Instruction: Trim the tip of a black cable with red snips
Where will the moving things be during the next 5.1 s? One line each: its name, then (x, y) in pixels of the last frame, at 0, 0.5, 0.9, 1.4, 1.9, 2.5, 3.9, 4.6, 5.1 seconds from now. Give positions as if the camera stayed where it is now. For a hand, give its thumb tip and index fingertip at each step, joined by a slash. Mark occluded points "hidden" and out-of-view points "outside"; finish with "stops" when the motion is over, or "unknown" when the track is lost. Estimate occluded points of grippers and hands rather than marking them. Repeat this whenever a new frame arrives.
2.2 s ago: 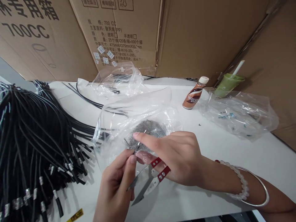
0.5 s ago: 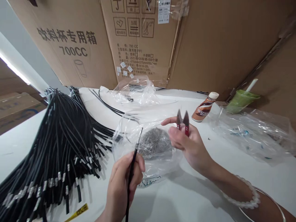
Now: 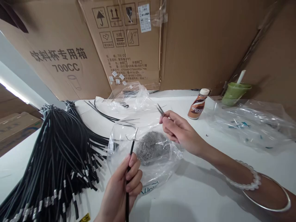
black cable with stripped tip: (129, 170) (131, 168) (132, 169) (135, 172) (138, 173) (139, 173) (138, 172) (133, 186) (124, 178)
red-handled snips: (165, 115) (153, 151) (153, 147) (152, 147) (155, 147) (156, 148) (155, 142) (161, 140) (156, 141)
left hand: (135, 157)/(130, 167) (137, 153)/(133, 170) (137, 154)/(135, 168) (142, 157)/(139, 171) (143, 158)/(140, 174) (143, 156)/(138, 178) (140, 158)/(137, 175) (139, 159)/(137, 169) (127, 158)/(136, 164)
right hand: (163, 117)/(162, 127) (148, 154)/(162, 156) (147, 150)/(161, 153) (146, 149)/(159, 153) (148, 151)/(164, 154) (149, 150)/(166, 154) (150, 145)/(166, 147) (156, 146)/(168, 144) (156, 144)/(157, 139)

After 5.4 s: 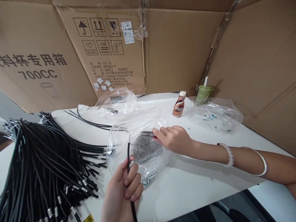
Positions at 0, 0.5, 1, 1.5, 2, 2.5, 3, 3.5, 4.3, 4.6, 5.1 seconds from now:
black cable with stripped tip: (129, 170) (129, 156) (133, 155) (133, 155) (138, 156) stops
red-handled snips: (153, 135) (149, 146) (149, 144) (147, 146) (150, 145) (150, 147) (149, 147) (149, 147) (148, 146) (149, 142) (148, 138)
left hand: (128, 160)/(133, 160) (128, 157)/(131, 162) (131, 160)/(130, 165) (130, 165)/(127, 166) (132, 165)/(134, 165) (134, 165)/(131, 165) (135, 166)/(131, 164) (136, 164)/(132, 163) (136, 165)/(133, 164) (135, 165)/(133, 163) (135, 165)/(133, 162)
right hand: (155, 136)/(154, 133) (146, 150)/(153, 151) (144, 146)/(156, 148) (143, 148)/(153, 151) (144, 147)/(157, 151) (142, 150)/(157, 152) (143, 150)/(158, 150) (143, 150)/(158, 149) (143, 149)/(159, 150) (144, 144)/(158, 145) (141, 140)/(157, 142)

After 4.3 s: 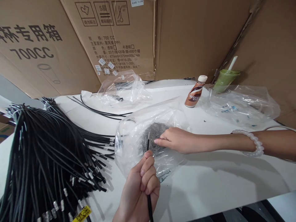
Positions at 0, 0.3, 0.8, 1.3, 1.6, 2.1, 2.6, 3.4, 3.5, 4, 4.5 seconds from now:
black cable with stripped tip: (148, 150) (147, 150) (147, 150) (144, 151) (142, 152) (142, 160) (139, 161) (142, 143) (138, 144) (141, 148) (141, 149)
red-handled snips: (160, 139) (160, 134) (160, 131) (165, 121) (167, 115) (177, 105) (193, 107) (186, 122) (181, 128) (167, 128) (158, 133)
left hand: (145, 159)/(143, 161) (144, 159)/(144, 158) (145, 160)/(143, 158) (143, 159)/(140, 157) (141, 159)/(140, 157) (141, 155)/(145, 153) (140, 155)/(146, 156) (142, 151)/(149, 154) (146, 149)/(146, 158) (138, 158)/(136, 162) (139, 158)/(134, 163)
right hand: (153, 142)/(172, 144) (154, 137)/(172, 139) (152, 133)/(171, 135) (167, 125)/(160, 120) (172, 118)/(176, 121) (173, 115)/(184, 115) (194, 117)/(209, 116) (179, 132)/(201, 131) (175, 133)/(196, 135) (163, 134)/(177, 133) (155, 137)/(167, 139)

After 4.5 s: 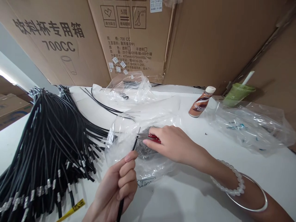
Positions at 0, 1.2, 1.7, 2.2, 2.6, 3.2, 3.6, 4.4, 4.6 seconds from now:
black cable with stripped tip: (133, 149) (138, 151) (140, 153) (139, 152) (140, 153) (139, 154) (136, 151) (127, 146) (128, 146)
red-handled snips: (152, 138) (155, 138) (156, 139) (156, 138) (157, 137) (157, 136) (159, 134) (143, 135) (143, 137)
left hand: (130, 158)/(123, 161) (135, 157)/(135, 157) (141, 156)/(144, 153) (140, 155)/(143, 152) (141, 156)/(145, 154) (137, 155)/(145, 153) (137, 155)/(134, 164) (127, 153)/(114, 160) (129, 152)/(115, 159)
right hand: (147, 141)/(159, 145) (148, 141)/(165, 143) (150, 141)/(166, 144) (150, 141)/(166, 146) (150, 140)/(165, 145) (150, 138)/(167, 143) (151, 138)/(169, 142) (137, 139)/(151, 144) (138, 139)/(151, 145)

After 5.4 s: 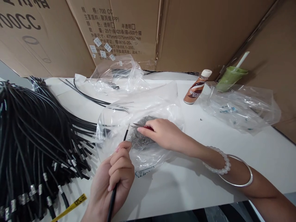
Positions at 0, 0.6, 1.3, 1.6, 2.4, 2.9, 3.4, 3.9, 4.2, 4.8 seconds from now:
black cable with stripped tip: (124, 140) (127, 147) (126, 139) (127, 139) (127, 141) (129, 142) (130, 142) (123, 147) (116, 157) (128, 151)
red-handled snips: (145, 127) (161, 122) (146, 133) (147, 132) (155, 133) (151, 135) (153, 134) (162, 117) (158, 136) (151, 131)
left hand: (127, 147)/(112, 153) (130, 151)/(136, 148) (122, 149)/(124, 140) (124, 148)/(126, 141) (127, 148)/(129, 153) (130, 149)/(128, 156) (129, 148)/(128, 158) (121, 150)/(131, 161) (119, 153)/(124, 175) (129, 147)/(132, 168)
right hand: (138, 128)/(154, 136) (155, 126)/(178, 134) (139, 135)/(156, 142) (141, 132)/(157, 141) (147, 138)/(165, 143) (142, 136)/(159, 142) (145, 133)/(161, 140) (157, 119)/(175, 131) (150, 147)/(166, 147) (145, 135)/(158, 139)

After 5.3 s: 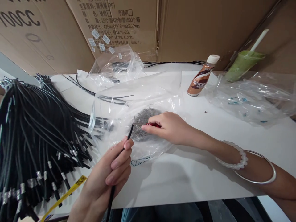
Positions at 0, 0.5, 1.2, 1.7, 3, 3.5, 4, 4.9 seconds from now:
black cable with stripped tip: (128, 139) (130, 138) (130, 135) (124, 140) hidden hidden (109, 173) (130, 161)
red-handled snips: (150, 125) (148, 127) (150, 124) (171, 119) (205, 149) (196, 114) (178, 121) (168, 157)
left hand: (129, 140)/(125, 150) (125, 147)/(121, 144) (127, 149)/(117, 145) (124, 135)/(128, 151) unknown
right hand: (141, 127)/(161, 132) (142, 128)/(157, 135) (143, 124)/(159, 133) (167, 122)/(185, 129) (197, 163)/(193, 148) (185, 121)/(182, 125) (170, 126)/(177, 132) (152, 170)/(166, 157)

